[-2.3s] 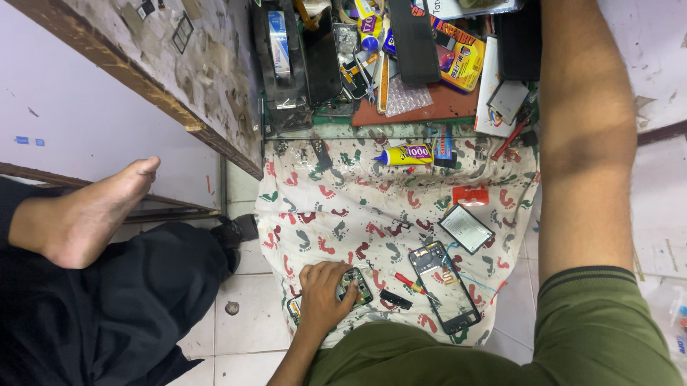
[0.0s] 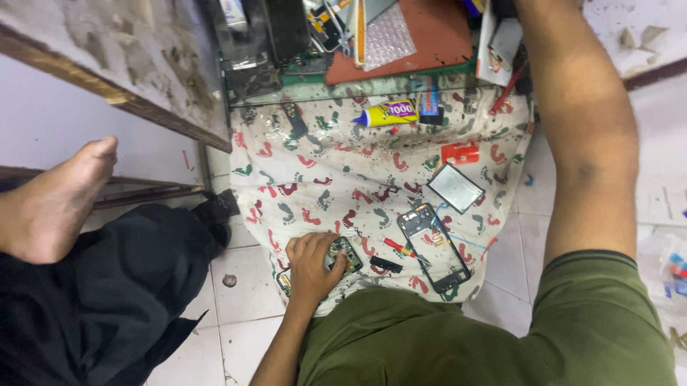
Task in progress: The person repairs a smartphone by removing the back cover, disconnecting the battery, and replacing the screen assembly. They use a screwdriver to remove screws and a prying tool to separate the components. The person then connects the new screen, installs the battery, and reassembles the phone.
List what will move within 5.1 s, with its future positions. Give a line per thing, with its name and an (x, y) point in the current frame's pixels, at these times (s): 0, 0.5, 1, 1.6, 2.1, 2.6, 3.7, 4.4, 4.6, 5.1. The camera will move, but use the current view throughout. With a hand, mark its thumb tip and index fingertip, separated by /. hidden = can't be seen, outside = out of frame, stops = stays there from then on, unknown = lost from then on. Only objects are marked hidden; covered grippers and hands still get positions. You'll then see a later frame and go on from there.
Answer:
left hand: (343, 250)/(336, 237) (352, 241)/(346, 227) (359, 253)/(353, 240) (355, 259)/(349, 246) (355, 259)/(348, 245) (353, 256)/(346, 243) (345, 263)/(335, 248) stops

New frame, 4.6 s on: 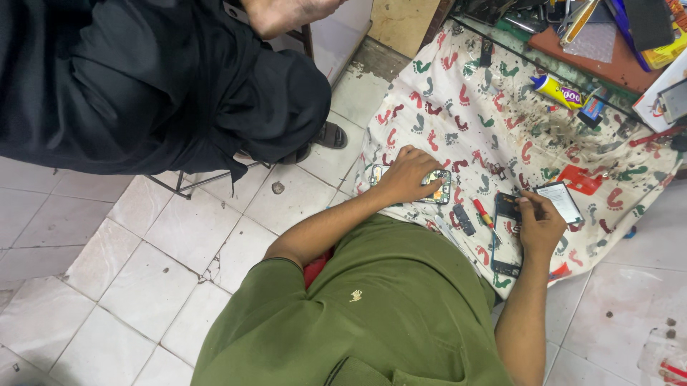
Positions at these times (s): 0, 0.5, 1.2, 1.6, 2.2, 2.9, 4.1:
replacement screen with orange flex cable: hidden hidden (381, 112) (381, 112) (381, 112) (474, 245) (542, 269)
red protective film: hidden hidden (432, 117) (432, 117) (432, 117) (511, 215) (623, 265)
left hand: (442, 184)/(439, 170) (443, 183)/(440, 170) (446, 175)/(448, 142) (454, 187)/(460, 177) (403, 142)/(435, 141) (438, 159)/(462, 153) (531, 219)/(536, 205)
right hand: (523, 200)/(525, 193) (525, 200)/(525, 192) (527, 202)/(528, 194) (528, 199)/(529, 192) (457, 169)/(460, 135) (495, 218)/(486, 204) (534, 225)/(529, 219)

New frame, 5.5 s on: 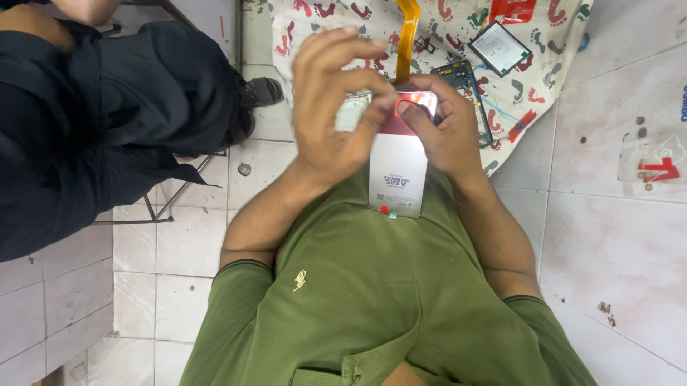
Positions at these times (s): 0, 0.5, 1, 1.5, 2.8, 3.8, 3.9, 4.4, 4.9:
replacement screen with orange flex cable: (400, 153) (394, 155) (395, 158) (394, 157) (384, 163) (385, 159) (388, 156) (388, 150) (377, 116)
red protective film: (401, 116) (390, 118) (388, 122) (386, 120) (381, 115) (385, 119) (367, 107) hidden hidden
left hand: (385, 102)/(376, 93) (305, 80)/(305, 57) (265, 62)/(263, 30) (273, 51)/(274, 14) (400, 149)/(401, 126) (376, 126)/(369, 121) (348, 112)/(337, 108) (334, 127)/(315, 72) (362, 127)/(396, 102)
right hand: (404, 108)/(400, 86) (403, 112)/(399, 90) (407, 116)/(406, 97) (400, 125)/(407, 87) (395, 183)/(392, 106) (392, 173)/(394, 107) (397, 173)/(397, 103) (401, 166)/(398, 101) (433, 129)/(456, 83)

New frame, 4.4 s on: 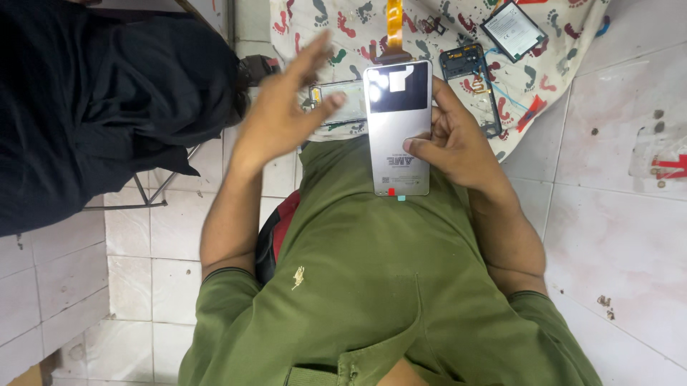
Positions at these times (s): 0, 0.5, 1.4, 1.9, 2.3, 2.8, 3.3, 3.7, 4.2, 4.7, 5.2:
phone chassis with circuit board: (346, 104) (346, 104) (346, 104) (346, 104) (346, 104) (346, 104) (346, 104) (346, 104) (346, 104) (393, 80) (388, 85)
replacement screen with orange flex cable: (399, 129) (401, 89) (431, 126) (424, 122) (419, 114) (416, 113) (404, 117) (398, 113) (419, 63) (488, 78) (488, 43)
left hand: (340, 102)/(322, 40) (371, 103)/(411, 75) (391, 130)/(431, 108) (407, 144)/(432, 105) (401, 118)/(416, 98) (398, 113)/(388, 121) (394, 113)/(405, 68) (379, 87)/(381, 42) (367, 25)/(383, 20) (393, 104)/(394, 67) (376, 120)/(384, 73)
right hand: (409, 146)/(410, 76) (446, 108)/(475, 57) (419, 145)/(418, 136) (423, 128)/(461, 88) (418, 112)/(440, 100) (416, 106)/(437, 97) (416, 106)/(427, 80) (405, 102)/(424, 50) (430, 80)/(448, 30) (439, 88)/(521, 54) (439, 82)/(498, 35)

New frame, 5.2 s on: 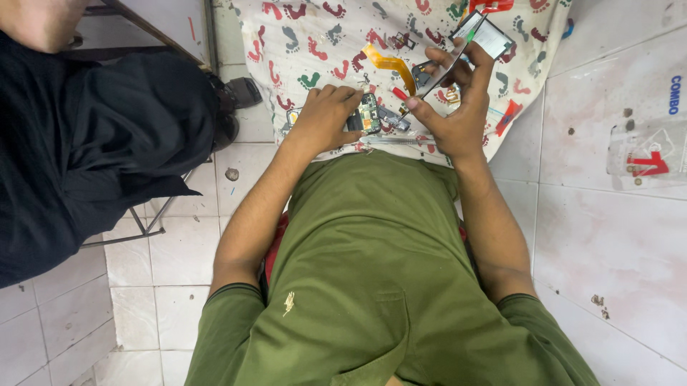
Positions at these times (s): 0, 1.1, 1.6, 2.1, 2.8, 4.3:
phone chassis with circuit board: (349, 116) (261, 94) (294, 124) (300, 129) (314, 134) (327, 140)
replacement screen with orange flex cable: (451, 58) (384, 120) (382, 119) (381, 125) (380, 118) (361, 130)
left hand: (358, 137)/(360, 92) (265, 111)/(247, 2) (327, 139)/(313, 43) (334, 143)/(323, 55) (343, 137)/(336, 55) (355, 134)/(349, 62)
right hand: (409, 100)/(460, 49) (371, 168)/(396, 95) (370, 164)/(391, 96) (370, 167)/(383, 99) (367, 162)/(383, 92) (354, 161)/(370, 95)

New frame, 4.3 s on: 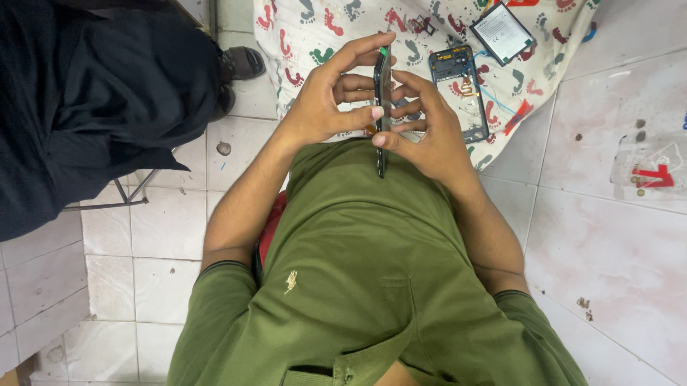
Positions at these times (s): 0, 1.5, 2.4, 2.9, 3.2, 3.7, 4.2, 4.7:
phone chassis with circuit board: (379, 110) (389, 72) (327, 81) (341, 94) (333, 108) (337, 117) (344, 127) (353, 113)
replacement screen with orange flex cable: (386, 110) (383, 82) (339, 98) (338, 90) (319, 107) (328, 118) (339, 126) (348, 110)
left hand: (381, 114)/(385, 36) (313, 50)/(322, 19) (248, 44)/(347, 19) (320, 123)/(378, 53) (304, 145)/(357, 58) (321, 158)/(360, 68) (330, 160)/(373, 81) (366, 127)/(371, 60)
right hand: (374, 143)/(398, 75) (448, 117)/(457, 97) (353, 173)/(358, 130) (387, 111)/(392, 89) (362, 115)/(367, 83) (362, 116)/(359, 90) (368, 114)/(373, 106) (376, 111)/(377, 110)

